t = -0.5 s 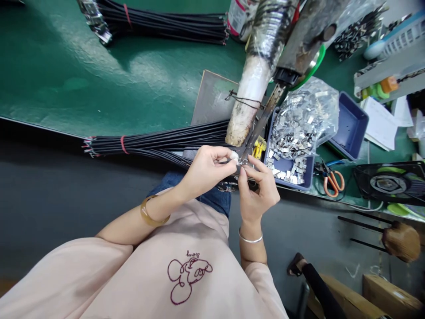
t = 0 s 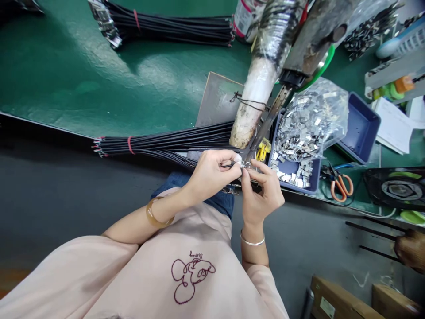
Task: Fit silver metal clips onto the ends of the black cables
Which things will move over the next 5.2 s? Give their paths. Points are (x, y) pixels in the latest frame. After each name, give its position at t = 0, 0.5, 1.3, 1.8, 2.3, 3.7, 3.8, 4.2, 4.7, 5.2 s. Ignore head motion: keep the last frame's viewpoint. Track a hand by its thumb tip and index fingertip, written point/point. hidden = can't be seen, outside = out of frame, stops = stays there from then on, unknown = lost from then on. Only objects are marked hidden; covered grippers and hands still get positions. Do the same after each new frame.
silver metal clip: (246, 165) (247, 168) (246, 168) (245, 174) (247, 173) (246, 166) stops
thin solder wire: hidden (268, 176) (258, 167) (254, 162) (263, 170) hidden hidden hidden hidden hidden
left hand: (238, 167)/(236, 173) (237, 171)/(235, 178) (238, 168)/(236, 176) (234, 179)/(237, 182) (241, 174)/(235, 184) (242, 169)/(235, 174) stops
right hand: (246, 171)/(246, 173) (278, 191)/(280, 188) (244, 177)/(245, 181) (252, 174)/(253, 176) (262, 185)/(265, 179) (247, 176)/(248, 178) (248, 174)/(248, 175) (245, 178)/(247, 181) stops

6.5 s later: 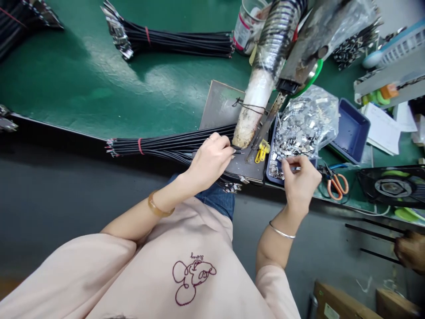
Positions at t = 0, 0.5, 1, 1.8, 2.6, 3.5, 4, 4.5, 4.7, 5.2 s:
black cable: (174, 147) (172, 157) (173, 155) (174, 155) (173, 153) (175, 153) (175, 155) (173, 156) stops
silver metal clip: hidden (283, 168) (245, 164) (244, 165) (246, 164) (247, 163) (246, 168) (244, 172) (247, 171) (246, 169)
left hand: (233, 155)/(233, 158) (236, 176)/(233, 185) (240, 168)/(236, 175) (239, 171)/(235, 178) (242, 166)/(238, 173) (241, 166)/(235, 172) (239, 170)/(236, 176) (235, 174)/(232, 181) (235, 173)/(231, 180) (237, 174)/(234, 178)
right hand: (284, 161)/(286, 165) (286, 166)/(287, 169) (248, 172)/(246, 172) (245, 174)/(243, 174) (246, 178)/(247, 181) (248, 171)/(247, 171) (248, 177)/(248, 177) (250, 173)/(250, 174) (248, 176)/(246, 172) (253, 174)/(251, 177)

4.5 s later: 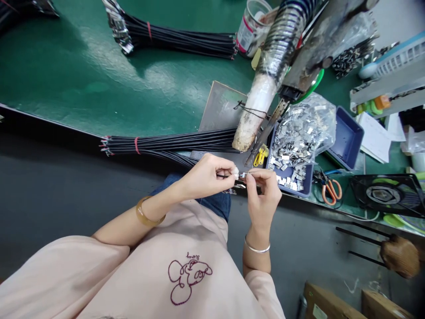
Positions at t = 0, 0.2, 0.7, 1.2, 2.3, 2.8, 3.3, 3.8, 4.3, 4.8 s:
silver metal clip: (243, 175) (245, 174) (245, 172) (246, 174) (247, 171) (248, 169) (245, 168) (246, 168) (239, 189) hidden
left hand: (233, 177)/(231, 184) (233, 176)/(229, 183) (236, 177)/(232, 181) (240, 177)/(233, 184) (244, 175)/(235, 180) (244, 173)/(235, 178) (242, 173)/(238, 176) (241, 173)/(237, 176) (231, 188)/(228, 196) (228, 155)/(229, 157)
right hand: (249, 176)/(249, 177) (247, 179)/(245, 175) (252, 178)/(249, 181) (252, 178)/(250, 178) (247, 177)/(248, 176) (262, 182)/(264, 179) (247, 176)/(247, 176) (246, 180)/(247, 181) (317, 207)/(313, 207) (284, 167)/(284, 169)

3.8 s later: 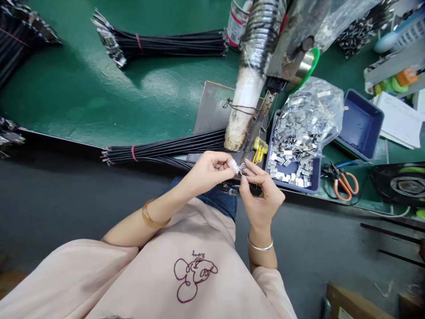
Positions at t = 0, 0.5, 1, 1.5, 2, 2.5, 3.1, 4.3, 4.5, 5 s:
black cable: hidden hidden (168, 152) (166, 159) stops
silver metal clip: (241, 167) (237, 189) hidden hidden hidden hidden hidden hidden hidden hidden
silver metal clip: hidden hidden hidden (282, 165) (266, 170) (238, 170) (238, 171) (239, 169) (243, 169) (241, 166)
left hand: (236, 173)/(232, 176) (229, 189)/(226, 197) (224, 155)/(227, 157) (231, 184)/(231, 190) (233, 176)/(232, 177) (233, 175)/(231, 179) (235, 176)/(233, 183) (239, 173)/(235, 177) (237, 170)/(233, 175) (235, 170)/(234, 173)
right hand: (243, 180)/(243, 181) (315, 207)/(313, 206) (287, 162)/(287, 165) (284, 169)/(285, 171) (274, 172)/(277, 180) (240, 174)/(239, 174) (240, 176)/(238, 176) (241, 182)/(241, 183) (239, 184)/(236, 186) (243, 178)/(241, 181)

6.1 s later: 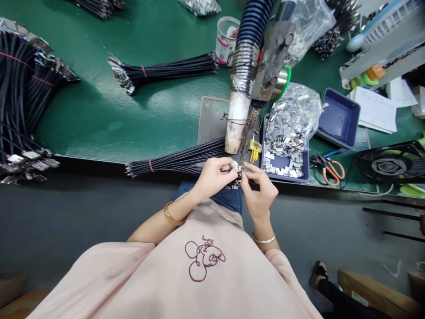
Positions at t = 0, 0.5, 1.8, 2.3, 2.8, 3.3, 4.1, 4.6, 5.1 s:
silver metal clip: (241, 167) (242, 165) (242, 167) (241, 177) (237, 175) (241, 171) (241, 165) (244, 182) hidden
thin solder wire: hidden hidden hidden (248, 165) hidden hidden hidden (276, 177) hidden
left hand: (237, 171)/(234, 176) (237, 169)/(236, 173) (237, 170)/(235, 175) (236, 177)/(232, 188) (237, 180)/(232, 186) (237, 172)/(234, 177) (241, 167)/(237, 169) (237, 184)/(235, 190) (223, 162)/(227, 160)
right hand: (244, 176)/(243, 178) (243, 171)/(241, 171) (245, 174)/(244, 174) (245, 172)/(247, 175) (239, 177)/(238, 180) (246, 178)/(245, 176) (244, 173)/(245, 178) (278, 181)/(276, 183) (274, 157)/(275, 160)

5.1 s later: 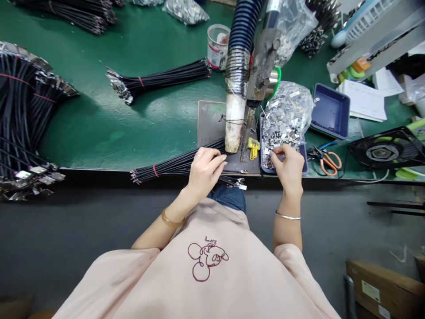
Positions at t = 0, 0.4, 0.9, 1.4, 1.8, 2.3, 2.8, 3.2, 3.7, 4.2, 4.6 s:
silver metal clip: hidden hidden (277, 157) (242, 170) (240, 169) (238, 169) (243, 168) (240, 168) (241, 163) (241, 164) (242, 167)
left hand: (224, 161)/(227, 160) (222, 151)/(225, 153) (230, 171)/(230, 172) (238, 172)/(235, 181) (239, 174)/(236, 181) (238, 172)/(234, 183) (239, 172)/(235, 177) (239, 170)/(237, 175) (238, 166)/(239, 168) (237, 166)/(236, 172) (237, 170)/(237, 174)
right hand: (272, 153)/(273, 156) (276, 158)/(274, 161) (276, 157)/(280, 161) (244, 172)/(243, 173) (242, 173)/(240, 173) (241, 173)/(239, 174) (250, 174)/(249, 175) (244, 178)/(243, 180) (245, 170)/(243, 172) (245, 169)/(243, 171) (244, 175)/(244, 176)

